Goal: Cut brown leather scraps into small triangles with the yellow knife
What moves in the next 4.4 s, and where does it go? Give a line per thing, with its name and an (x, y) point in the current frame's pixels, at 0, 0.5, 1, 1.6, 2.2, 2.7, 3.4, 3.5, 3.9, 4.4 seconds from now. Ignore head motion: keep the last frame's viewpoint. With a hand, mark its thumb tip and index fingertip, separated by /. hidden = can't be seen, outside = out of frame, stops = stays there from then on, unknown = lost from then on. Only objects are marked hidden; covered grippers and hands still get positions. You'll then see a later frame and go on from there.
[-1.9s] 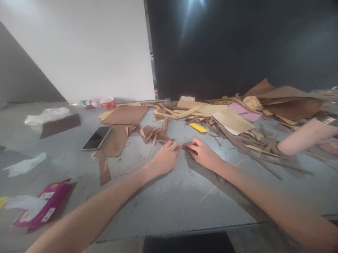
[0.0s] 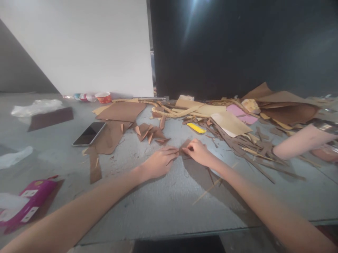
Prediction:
left hand: (173, 159)/(182, 157) (172, 159)/(181, 157) (172, 158)/(181, 156) (171, 159)/(180, 157) (170, 159)/(176, 159) (174, 165)/(178, 162) (171, 165)/(179, 160) (171, 165)/(179, 159) (172, 165)/(180, 158) (178, 162)/(181, 151)
right hand: (183, 148)/(189, 155) (182, 148)/(187, 154) (183, 149)/(186, 152) (183, 148)/(186, 153) (182, 148)/(186, 153) (183, 149)/(184, 151) (192, 157)/(197, 166) (191, 156)/(197, 166) (186, 158)/(189, 166) (198, 137)/(198, 132)

